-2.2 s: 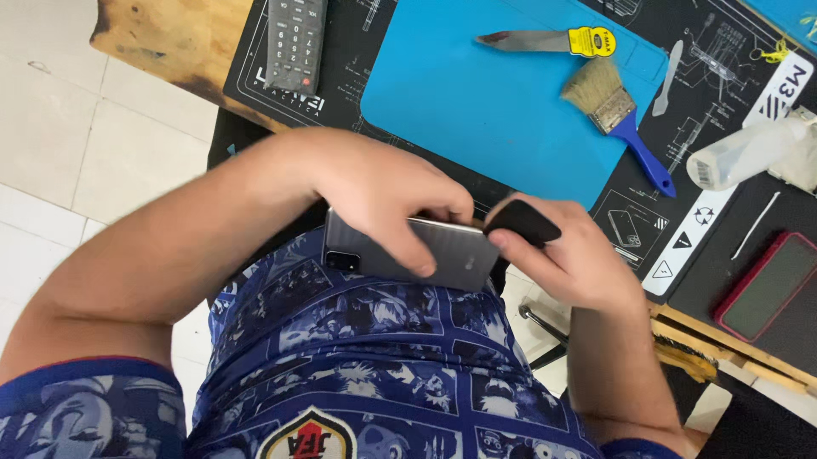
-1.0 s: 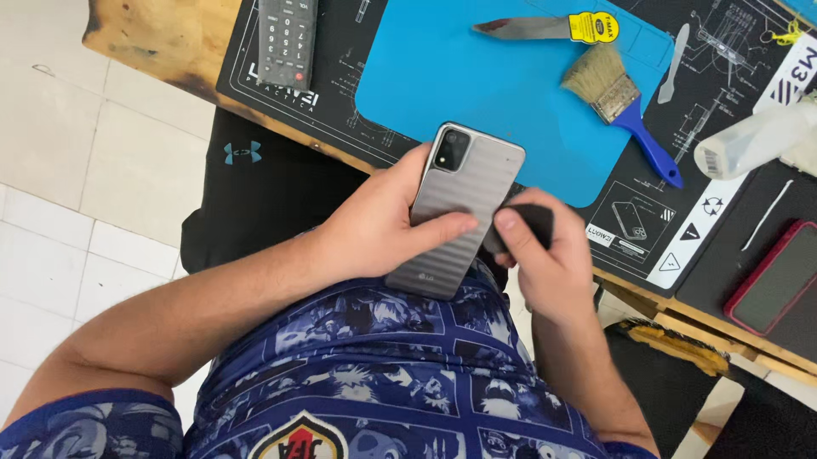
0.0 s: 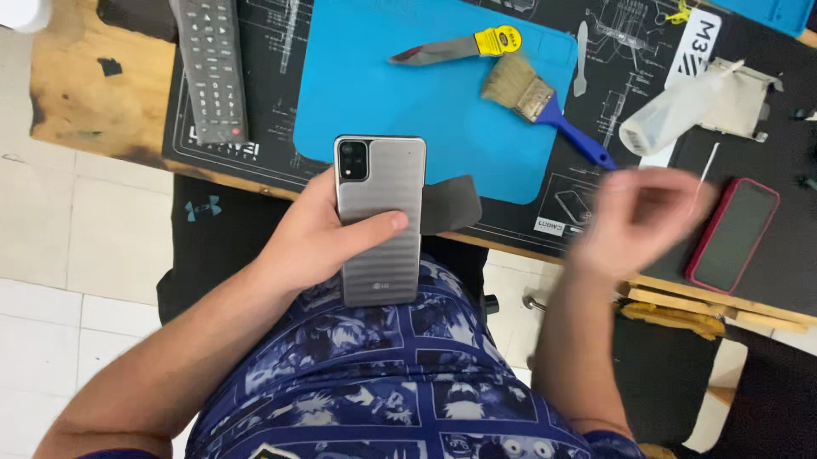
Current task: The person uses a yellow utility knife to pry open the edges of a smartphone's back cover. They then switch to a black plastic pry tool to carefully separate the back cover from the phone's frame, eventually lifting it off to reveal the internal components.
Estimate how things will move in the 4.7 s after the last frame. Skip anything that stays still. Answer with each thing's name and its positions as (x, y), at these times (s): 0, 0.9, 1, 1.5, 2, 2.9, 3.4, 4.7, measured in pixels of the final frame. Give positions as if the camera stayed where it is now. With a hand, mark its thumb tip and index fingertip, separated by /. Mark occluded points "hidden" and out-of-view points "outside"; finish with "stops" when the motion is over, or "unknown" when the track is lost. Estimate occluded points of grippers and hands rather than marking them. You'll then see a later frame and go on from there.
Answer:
smartphone body: (380, 221) (380, 209) (381, 211) (383, 211) (383, 211) (383, 218) (395, 231) (411, 250)
silver ribbed phone back cover: (380, 221) (380, 209) (381, 211) (383, 211) (383, 211) (383, 218) (395, 231) (411, 250)
black plastic pry card: (451, 204) (444, 188) (444, 188) (446, 186) (446, 186) (447, 197) (463, 225) (484, 238)
translucent squeeze bottle: (670, 115) (533, 257) (522, 266) (522, 258) (525, 255) (613, 204) stops
left hand: (400, 219)/(404, 175) (394, 224)/(413, 184) (392, 226)/(414, 184) (394, 225)/(415, 184) (393, 220)/(415, 181) (387, 205)/(421, 175) (411, 210)/(420, 178) (424, 235)/(417, 166)
right hand: (618, 180)/(673, 170) (529, 302)/(541, 222) (511, 299)/(524, 234) (510, 282)/(517, 224) (514, 278)/(520, 221) (581, 211)/(652, 183) (439, 227)/(443, 258) (468, 225)/(478, 258)

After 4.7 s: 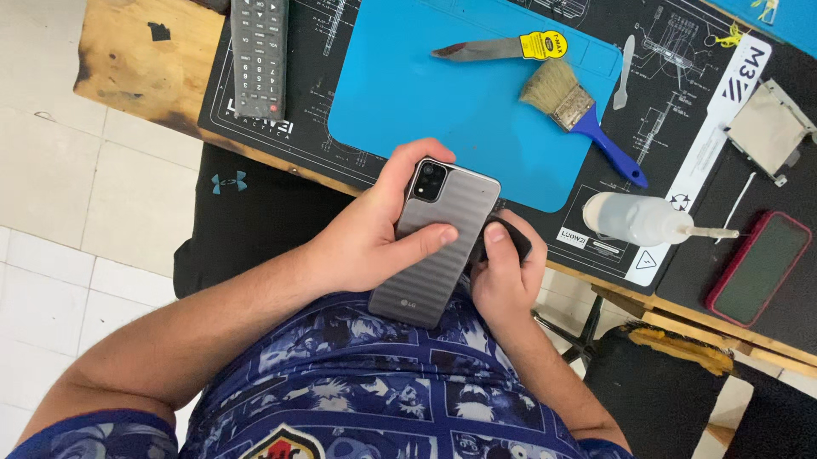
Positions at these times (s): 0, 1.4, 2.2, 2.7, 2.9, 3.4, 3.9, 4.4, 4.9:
smartphone body: (434, 242) (441, 257) (431, 256) (394, 272) (395, 277) (388, 285) (368, 303) (367, 305) (370, 311)
silver ribbed phone back cover: (434, 242) (441, 257) (431, 256) (394, 274) (395, 278) (388, 288) (368, 306) (367, 308) (367, 314)
black plastic pry card: (506, 240) (506, 229) (525, 231) (497, 273) (494, 272) (488, 263) (481, 283) (479, 284) (481, 293)
left hand: (449, 229)/(449, 159) (455, 250)/(461, 184) (455, 260)/(480, 194) (427, 315)/(443, 232) (424, 315)/(439, 236) (424, 330)/(433, 256) (403, 347)/(437, 271) (405, 348)/(400, 288) (404, 353)/(404, 290)
right hand: (491, 224)/(498, 259) (507, 218)/(506, 249) (520, 210)/(549, 236) (486, 258)/(489, 279) (485, 254)/(491, 278) (475, 250)/(483, 274) (455, 274)/(472, 284) (450, 282)/(479, 292) (455, 295)/(489, 297)

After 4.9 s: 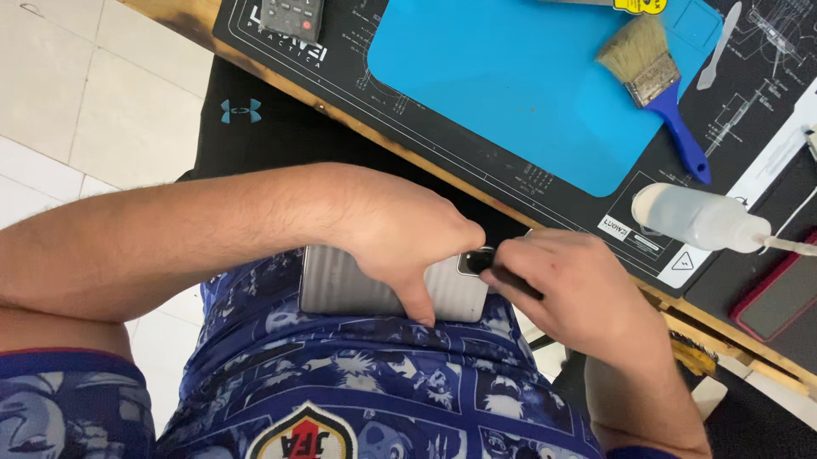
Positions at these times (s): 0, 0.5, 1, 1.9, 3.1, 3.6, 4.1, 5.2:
smartphone body: (393, 283) (396, 288) (398, 287) (392, 284) (389, 287) (393, 290) (389, 290) (423, 254)
silver ribbed phone back cover: (389, 286) (392, 289) (393, 289) (388, 286) (385, 289) (389, 292) (385, 292) (425, 254)
black plastic pry card: (513, 278) (500, 272) (514, 277) (494, 271) (491, 290) (493, 274) (490, 274) (548, 202)
left hand: (427, 333)/(431, 265) (428, 332)/(441, 274) (431, 337)/(441, 272) (425, 334)/(436, 267) (424, 337)/(441, 272) (429, 344)/(434, 278) (425, 339)/(445, 281) (462, 318)/(469, 217)
right hand: (485, 276)/(521, 283) (494, 274)/(498, 272) (499, 281)/(523, 292) (491, 267)/(492, 273) (476, 270)/(491, 272) (490, 280)/(523, 290) (488, 280)/(504, 295) (516, 207)/(516, 230)

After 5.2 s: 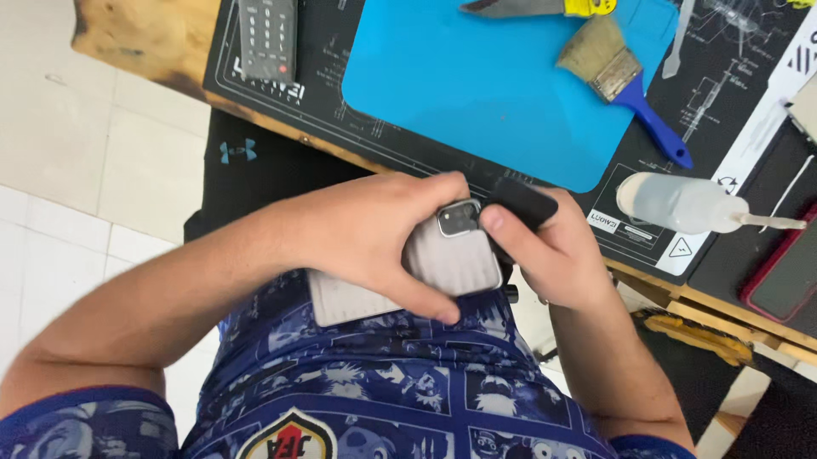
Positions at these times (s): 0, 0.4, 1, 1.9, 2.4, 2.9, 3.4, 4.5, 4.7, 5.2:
smartphone body: (408, 265) (474, 204) (430, 217) (413, 226) (421, 222) (427, 219) (432, 218) (444, 192) (434, 185) (420, 179)
silver ribbed phone back cover: (408, 265) (471, 204) (419, 217) (401, 227) (402, 231) (401, 231) (407, 232) (412, 213) (405, 201) (400, 189)
black plastic pry card: (521, 204) (536, 112) (438, 91) (397, 94) (394, 87) (396, 83) (400, 86) (404, 82) stops
left hand: (449, 322)/(448, 226) (512, 232)/(498, 116) (452, 197)/(470, 130) (406, 198)/(418, 172) (385, 173)/(416, 181) (384, 174)/(411, 178) (398, 180)/(425, 194) (433, 237)/(440, 177) (418, 234)/(424, 119) (401, 225)/(391, 195)
right hand: (490, 212)/(496, 234) (554, 133)/(513, 104) (432, 240)/(452, 145) (417, 253)/(425, 151) (420, 242)/(427, 160) (433, 233)/(434, 152) (437, 228)/(432, 148) (440, 215)/(442, 130) (430, 216)/(438, 124) (414, 202)/(426, 129)

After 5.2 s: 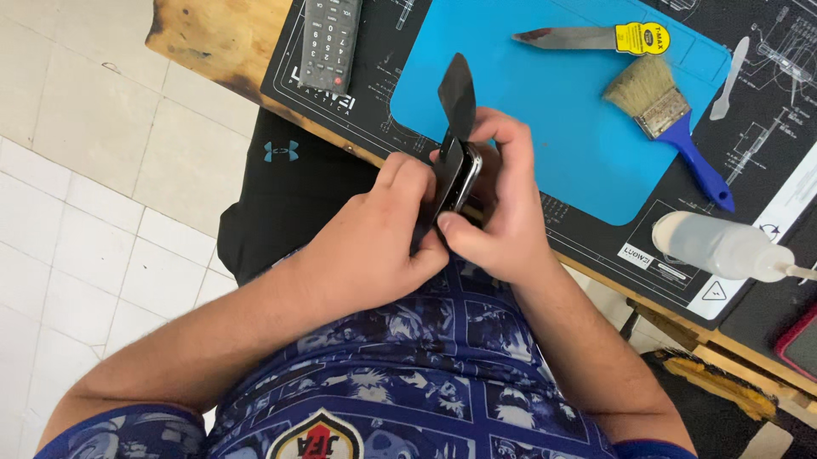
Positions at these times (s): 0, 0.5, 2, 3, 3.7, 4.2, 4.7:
smartphone body: (460, 194) (455, 195) (500, 168) (509, 170) (511, 172) (513, 176) (515, 179)
silver ribbed phone back cover: (437, 201) (427, 205) (494, 170) (495, 190) (493, 199) (496, 198) (490, 209)
black plastic pry card: (457, 97) (460, 95) (575, 61) (601, 88) (598, 93) (592, 99) (597, 105)
left hand: (434, 236)/(427, 206) (419, 224)/(422, 198) (493, 224)/(490, 104) (486, 153)/(442, 132) (485, 160)/(437, 141) (482, 163)/(442, 143) (483, 173)/(439, 148)
right hand: (451, 216)/(472, 146) (449, 201)/(472, 136) (511, 157)/(536, 96) (519, 167)/(534, 117) (517, 165)/(521, 127) (513, 170)/(517, 127) (520, 175)/(527, 131)

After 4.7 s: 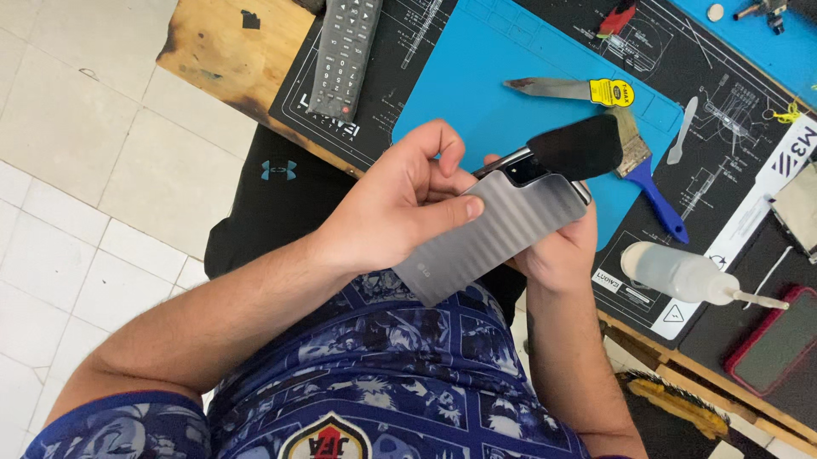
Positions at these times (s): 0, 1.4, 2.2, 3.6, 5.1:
smartphone body: (504, 208) (509, 219) (566, 221) (562, 220) (585, 214)
silver ribbed phone back cover: (486, 235) (475, 253) (538, 197) (503, 168) (440, 140)
black plastic pry card: (576, 148) (559, 155) (618, 119) (596, 135) (532, 139)
left hand: (481, 202)/(443, 178) (471, 216)/(437, 186) (532, 237)/(547, 170) (534, 186)/(514, 203) (477, 159)/(488, 163)
right hand: (509, 204)/(515, 166) (511, 219)/(505, 181) (564, 206)/(572, 188) (571, 209)/(582, 189) (597, 193)/(622, 159)

